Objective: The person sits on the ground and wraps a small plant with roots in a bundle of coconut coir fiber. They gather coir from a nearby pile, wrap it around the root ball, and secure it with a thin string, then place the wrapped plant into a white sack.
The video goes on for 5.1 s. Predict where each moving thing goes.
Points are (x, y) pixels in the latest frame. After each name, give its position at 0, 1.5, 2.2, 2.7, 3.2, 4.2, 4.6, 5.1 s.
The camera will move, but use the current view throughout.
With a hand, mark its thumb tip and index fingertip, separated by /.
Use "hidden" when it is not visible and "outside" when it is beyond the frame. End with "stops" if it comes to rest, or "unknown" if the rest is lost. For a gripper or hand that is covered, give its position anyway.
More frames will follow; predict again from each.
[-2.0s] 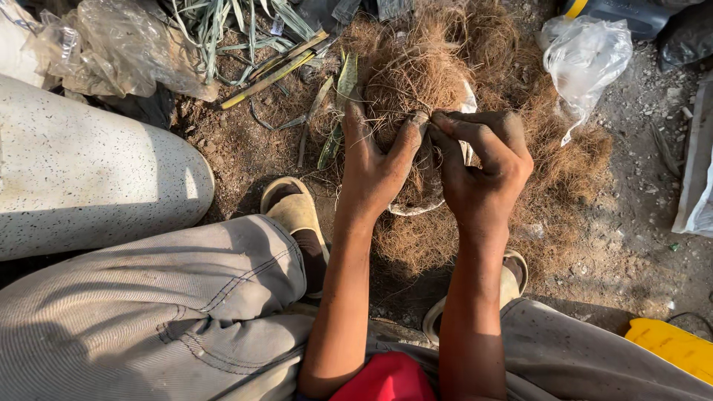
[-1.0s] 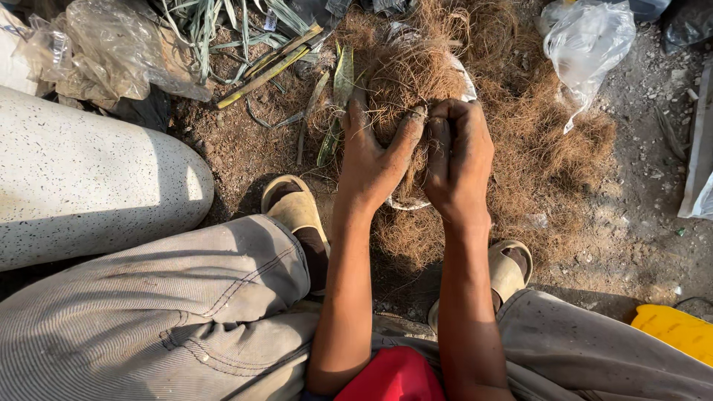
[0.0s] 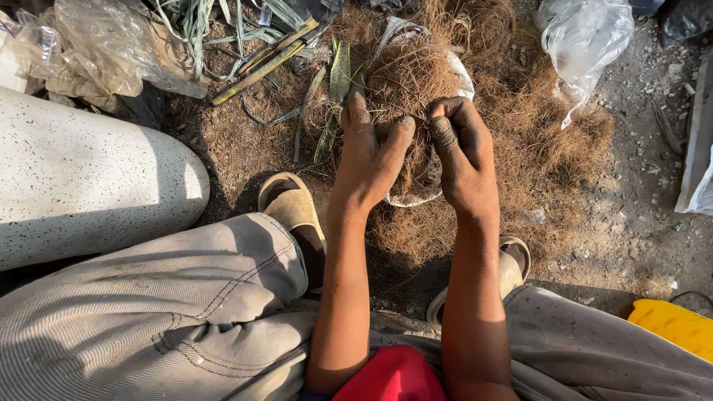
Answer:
coir-wrapped ball: (408, 85) (421, 84) (432, 86) (429, 90) (540, 94) outside (433, 8) (433, 8)
tangle of thin string: hidden hidden hidden (351, 156) (351, 156) (351, 156) (349, 174) (349, 134)
left hand: (411, 113)/(350, 77) (407, 122)/(374, 91) (443, 128)/(378, 78) (435, 129)/(396, 78) (435, 115)/(423, 87) (287, 135)/(284, 128) (321, 160)/(297, 145) (316, 166)/(296, 151)
right hand: (436, 121)/(433, 120) (454, 112)/(460, 109) (468, 112)/(472, 108) (518, 96)/(512, 77) (569, 98)/(567, 84) (399, 11)/outside (333, 171)/(324, 116) (355, 106)/(349, 101)

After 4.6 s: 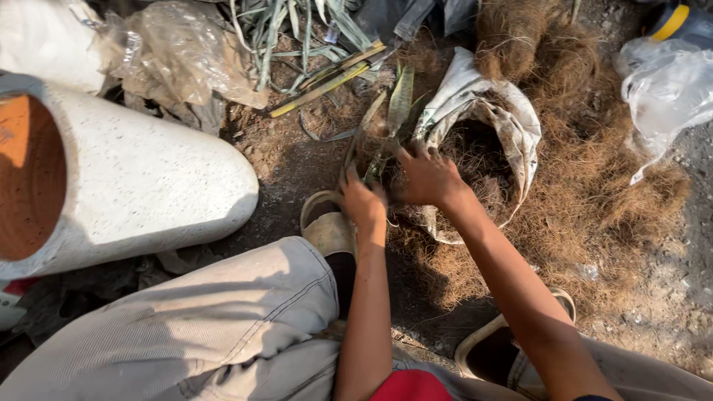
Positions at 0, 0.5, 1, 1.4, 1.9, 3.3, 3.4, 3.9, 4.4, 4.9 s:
tangle of thin string: (405, 203) (413, 164) (348, 127) (355, 136) stops
slender plant cutting: (363, 125) (363, 125) (377, 129) (388, 132) (403, 137) (498, 131) (469, 132) (416, 143) (400, 149) (409, 152)
left hand: (373, 181)/(352, 163) (367, 186)/(349, 169) (364, 189)/(343, 173) (370, 189)/(356, 175) (395, 170)/(402, 169) (381, 196)/(385, 203) (405, 168)/(414, 170) (443, 162)/(440, 149) (425, 158)/(422, 147) (435, 164)/(431, 152)
right hand: (388, 196)/(387, 141) (426, 139)/(420, 133) (371, 139)/(364, 106) (379, 155)/(379, 123) (420, 118)/(420, 98) (560, 144)/(564, 138) (528, 160)/(532, 154) (462, 235)/(483, 165) (474, 202)/(476, 195) (466, 240)/(460, 229)

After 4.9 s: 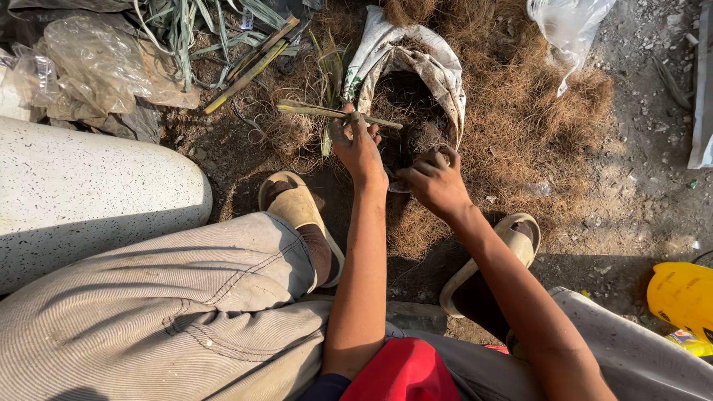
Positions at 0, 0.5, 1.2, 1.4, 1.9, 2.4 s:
slender plant cutting: (336, 114) (342, 110) (343, 108) (331, 94) (362, 93) (366, 89)
dark root and soil ball: (428, 136) (428, 136) (421, 135) (423, 122) (423, 118) (418, 128)
left hand: (354, 114)/(351, 105) (358, 114)/(353, 105) (362, 112)/(359, 105) (358, 114)/(355, 108) (415, 108)/(363, 117) (415, 112)/(386, 112)
right hand: (408, 180)/(400, 172) (493, 125)/(490, 113) (402, 150)/(435, 119) (409, 133)/(443, 113) (424, 122)/(435, 105) (438, 115)/(456, 112)

